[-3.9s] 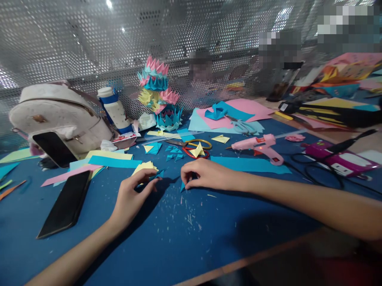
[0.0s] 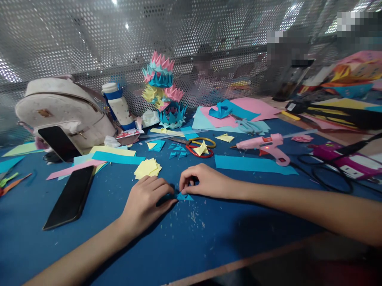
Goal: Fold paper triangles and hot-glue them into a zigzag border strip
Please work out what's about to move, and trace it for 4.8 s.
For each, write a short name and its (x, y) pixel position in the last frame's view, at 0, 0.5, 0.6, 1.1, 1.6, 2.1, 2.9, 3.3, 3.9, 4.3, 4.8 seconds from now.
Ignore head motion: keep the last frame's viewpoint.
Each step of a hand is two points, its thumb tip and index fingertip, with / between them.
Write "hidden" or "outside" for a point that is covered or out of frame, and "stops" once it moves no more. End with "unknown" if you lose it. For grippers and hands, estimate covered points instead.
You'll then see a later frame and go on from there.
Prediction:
short white stick: hidden hidden hidden (191, 171) (181, 191) (179, 198) (179, 199) (179, 196) (179, 192) (178, 189) (178, 179)
left hand: (177, 197)/(174, 195) (176, 196)/(175, 200) (177, 199)/(175, 201) (170, 203)/(178, 202) (169, 203)/(175, 203) (169, 202)/(177, 201) (170, 202)/(177, 202) (170, 202)/(177, 202) (172, 197)/(172, 193) (169, 195)/(167, 194) (164, 192)/(170, 194)
right hand: (182, 193)/(182, 192) (183, 194)/(182, 194) (183, 196)/(183, 195) (194, 165)/(191, 165) (185, 190)/(185, 191) (186, 197)/(185, 201) (184, 198)/(187, 200) (183, 196)/(185, 200) (186, 198)/(186, 200) (182, 189)/(179, 189) (182, 179)/(179, 180)

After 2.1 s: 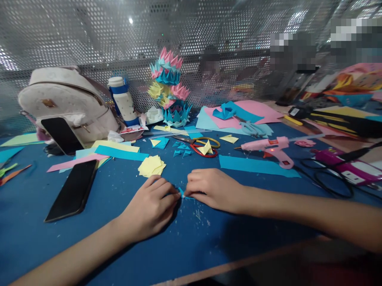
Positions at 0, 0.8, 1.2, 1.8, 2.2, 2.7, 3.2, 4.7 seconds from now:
blue zigzag paper strip: (181, 193) (182, 194) (181, 193) (181, 193) (182, 194) (183, 198) (185, 196) (168, 186)
short white stick: (184, 196) (185, 197) (187, 195) (190, 191) (192, 188) (191, 178) (189, 188) (194, 186)
left hand: (175, 199)/(183, 198) (176, 199)/(182, 200) (176, 200)/(183, 200) (177, 194)/(178, 191) (175, 193)/(172, 192) (170, 189)/(176, 191) (173, 190)/(177, 190) (155, 170)/(148, 141)
right hand: (191, 195)/(190, 199) (190, 196)/(192, 199) (189, 194)/(190, 198) (192, 197)/(192, 199) (190, 187)/(186, 187) (189, 177)/(186, 178) (189, 187)/(186, 189) (187, 178)/(187, 177)

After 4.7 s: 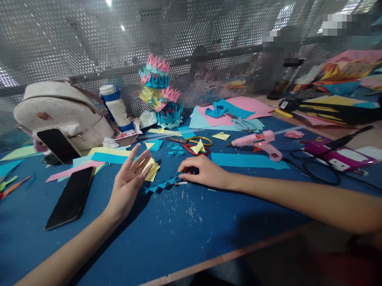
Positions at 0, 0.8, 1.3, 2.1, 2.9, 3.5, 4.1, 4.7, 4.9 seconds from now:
blue zigzag paper strip: (161, 186) (172, 187) (174, 186) (171, 184) (169, 184) (171, 183) (168, 175) stops
pink hot glue gun: (257, 141) (257, 141) (257, 141) (257, 141) (257, 141) (257, 141) (258, 140) (219, 145) (203, 153)
left hand: (147, 172)/(139, 144) (168, 191)/(169, 190) (168, 189)/(169, 189) (165, 187)/(165, 187) (161, 184)/(163, 184) (164, 185)/(164, 184) (159, 180)/(161, 179) stops
right hand: (179, 177)/(179, 176) (177, 186)/(176, 188) (176, 192)/(173, 186) (179, 182)/(178, 178) (179, 183)/(176, 183) (187, 181)/(184, 182) (263, 153)/(274, 148) (214, 160)/(213, 162) (201, 165)/(204, 172)

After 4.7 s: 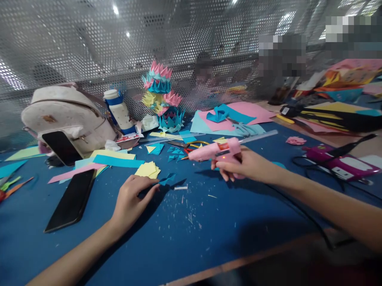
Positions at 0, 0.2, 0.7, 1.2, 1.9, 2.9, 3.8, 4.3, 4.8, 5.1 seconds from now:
pink hot glue gun: (218, 151) (203, 158) (205, 161) (204, 161) (205, 161) (207, 160) stops
right hand: (214, 166)/(213, 168) (201, 171)/(204, 177) (202, 173)/(211, 182) (204, 171)/(214, 183) (205, 171)/(215, 182) (206, 171)/(216, 180) stops

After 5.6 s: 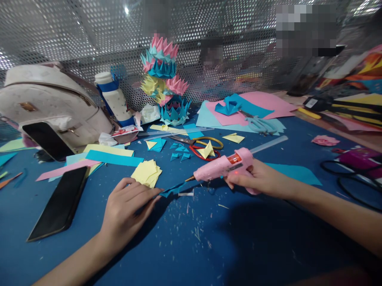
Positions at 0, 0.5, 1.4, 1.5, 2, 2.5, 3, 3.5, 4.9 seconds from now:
pink hot glue gun: (227, 166) (227, 166) (226, 162) (226, 167) (229, 165) (231, 167) (273, 131) (284, 151) (284, 151)
right hand: (222, 180)/(232, 187) (222, 178)/(232, 188) (224, 174)/(229, 183) (226, 177)/(231, 187) (224, 170)/(224, 181) (225, 172)/(226, 182) (260, 140)/(262, 146) unknown

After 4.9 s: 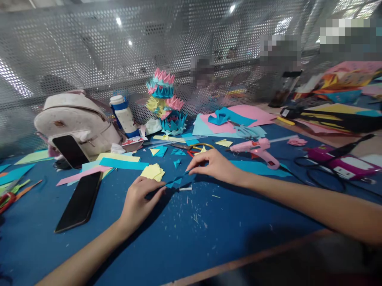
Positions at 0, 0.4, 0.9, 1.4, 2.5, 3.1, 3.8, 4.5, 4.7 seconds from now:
blue zigzag paper strip: (175, 184) (177, 183) (177, 184) (176, 187) (177, 188) (178, 188) (178, 191) stops
left hand: (166, 187)/(168, 187) (165, 188)/(168, 187) (165, 188)/(168, 188) (167, 188)/(169, 194) (168, 190)/(171, 193) (168, 191)/(171, 192) (169, 190)/(174, 187) (176, 192)/(176, 196) (175, 191)/(175, 194)
right hand: (188, 173)/(189, 173) (189, 172)/(186, 173) (187, 174)/(189, 175) (187, 180)/(189, 181) (186, 183)/(187, 182) (186, 184)/(184, 182) (189, 185)/(187, 187) (183, 193)/(184, 193) (183, 191)/(185, 190)

